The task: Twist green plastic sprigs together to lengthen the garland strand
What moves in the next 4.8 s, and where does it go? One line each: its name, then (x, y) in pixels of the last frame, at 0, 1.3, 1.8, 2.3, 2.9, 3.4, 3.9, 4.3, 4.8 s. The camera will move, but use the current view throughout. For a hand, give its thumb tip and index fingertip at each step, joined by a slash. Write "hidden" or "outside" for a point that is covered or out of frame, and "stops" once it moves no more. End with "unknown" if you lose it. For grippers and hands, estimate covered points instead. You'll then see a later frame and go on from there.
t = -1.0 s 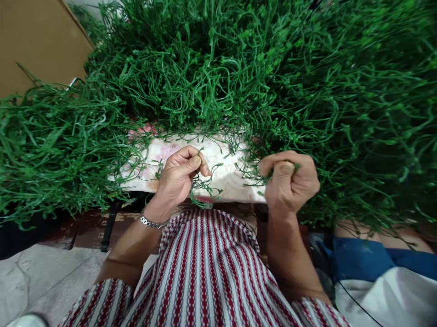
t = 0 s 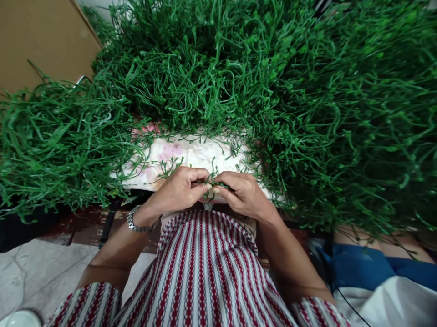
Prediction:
green plastic sprig strand: (212, 183) (204, 199) (203, 219) (206, 189) (211, 183) (200, 184) (195, 190) (200, 182) (211, 180)
left hand: (209, 186)/(209, 191) (206, 209)/(196, 215) (204, 229)/(189, 233) (209, 194)/(202, 201) (210, 187)/(207, 194) (207, 188)/(195, 193) (209, 179)/(203, 187) (203, 166)/(205, 166) (222, 172)/(219, 173)
right hand: (213, 188)/(216, 190) (210, 208)/(216, 212) (212, 231)/(217, 235) (229, 182)/(227, 191) (218, 185)/(217, 192) (232, 176)/(224, 173) (288, 172)/(282, 174) outside (218, 189)/(218, 160)

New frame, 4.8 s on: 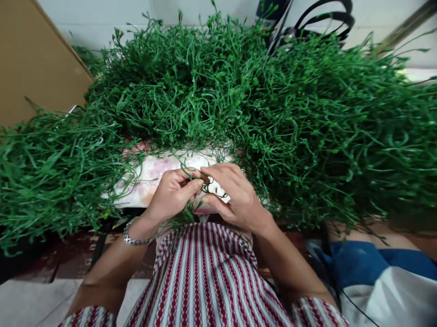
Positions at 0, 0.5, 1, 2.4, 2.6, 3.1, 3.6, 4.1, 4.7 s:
green plastic sprig strand: (197, 189) (199, 190) (197, 195) (201, 197) (202, 196) (202, 196) (200, 195) (200, 197) (195, 212)
left hand: (206, 181)/(203, 183) (202, 186)/(202, 189) (204, 197)/(202, 202) (213, 182)/(208, 191) (210, 181)/(208, 182) (209, 185)/(203, 185) (206, 186)/(204, 185) (204, 196)/(206, 195) (208, 218)/(195, 224)
right hand: (203, 197)/(201, 171) (207, 192)/(206, 190) (210, 196)/(209, 199) (216, 193)/(213, 186) (214, 190)/(211, 184) (214, 191)/(209, 188) (211, 194)/(210, 183) (211, 197)/(206, 197) (209, 217)/(208, 219)

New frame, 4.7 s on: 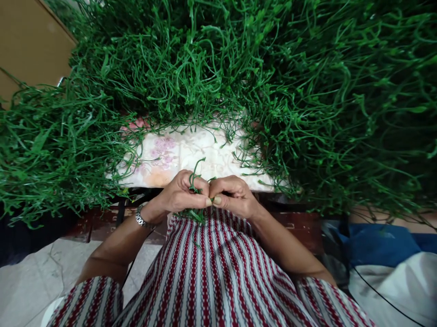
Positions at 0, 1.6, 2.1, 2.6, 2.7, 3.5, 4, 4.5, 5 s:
green plastic sprig strand: (197, 195) (187, 190) (176, 185) (176, 180) (175, 183) (181, 160) (189, 162) (192, 172) (195, 180)
left hand: (212, 203)/(198, 209) (163, 150)/(157, 160) (180, 147)/(176, 157) (169, 139)/(168, 150) (162, 135)/(162, 147) (167, 163)/(173, 158) (172, 157)/(178, 156) (190, 168)/(195, 167) (197, 179)/(201, 178)
right hand: (213, 202)/(213, 204) (218, 190)/(217, 196) unknown

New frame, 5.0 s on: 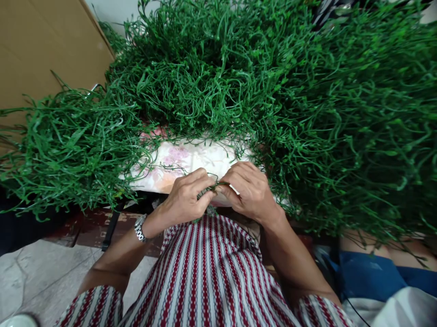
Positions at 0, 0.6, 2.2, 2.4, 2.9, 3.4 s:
green plastic sprig strand: (210, 190) (206, 193) (180, 204) (192, 198) (199, 194) (202, 195)
left hand: (212, 189)/(216, 189) (209, 187)/(210, 189) (179, 199)/(185, 212) (196, 185)/(200, 189) (199, 178)/(199, 182) (202, 181)/(199, 187)
right hand: (217, 186)/(222, 186) (213, 189)/(206, 174) (252, 199)/(245, 205) (259, 189)/(242, 196) (216, 186)/(209, 178) (213, 191)/(205, 183)

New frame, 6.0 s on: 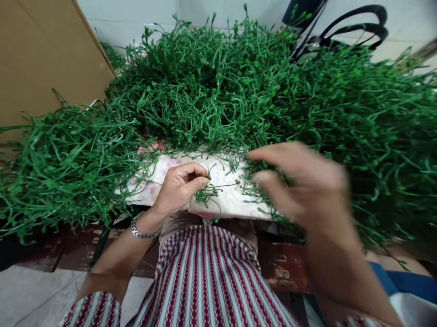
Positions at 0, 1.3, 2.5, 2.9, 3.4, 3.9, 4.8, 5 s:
green plastic sprig strand: (207, 191) (204, 195) (197, 207) (190, 209) (185, 188) (180, 178) (208, 205) (214, 214)
left hand: (209, 180)/(207, 180) (202, 197)/(203, 197) (202, 200)/(204, 202) (190, 186)/(188, 190) (187, 173)/(185, 174) (171, 163)/(171, 165) (204, 197)/(204, 207) (210, 207)/(203, 215)

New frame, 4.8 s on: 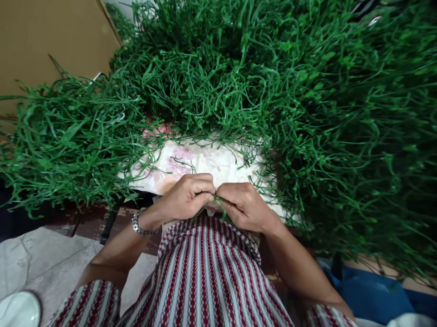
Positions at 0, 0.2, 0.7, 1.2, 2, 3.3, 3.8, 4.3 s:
green plastic sprig strand: (214, 203) (221, 214) (211, 226) (213, 187) (221, 190) (203, 191) (218, 189) (218, 190)
left hand: (211, 193)/(210, 204) (217, 205)/(208, 214) (211, 211)/(205, 221) (223, 177)/(216, 177) (215, 184)/(217, 192) (213, 178)/(214, 182) (224, 173)/(224, 173) (221, 175)/(218, 177)
right hand: (221, 199)/(227, 209) (220, 211)/(232, 219) (233, 223)/(242, 232) (232, 180)/(226, 178) (222, 189)/(221, 190) (233, 178)/(231, 186) (212, 189)/(214, 195) (216, 190)/(215, 193)

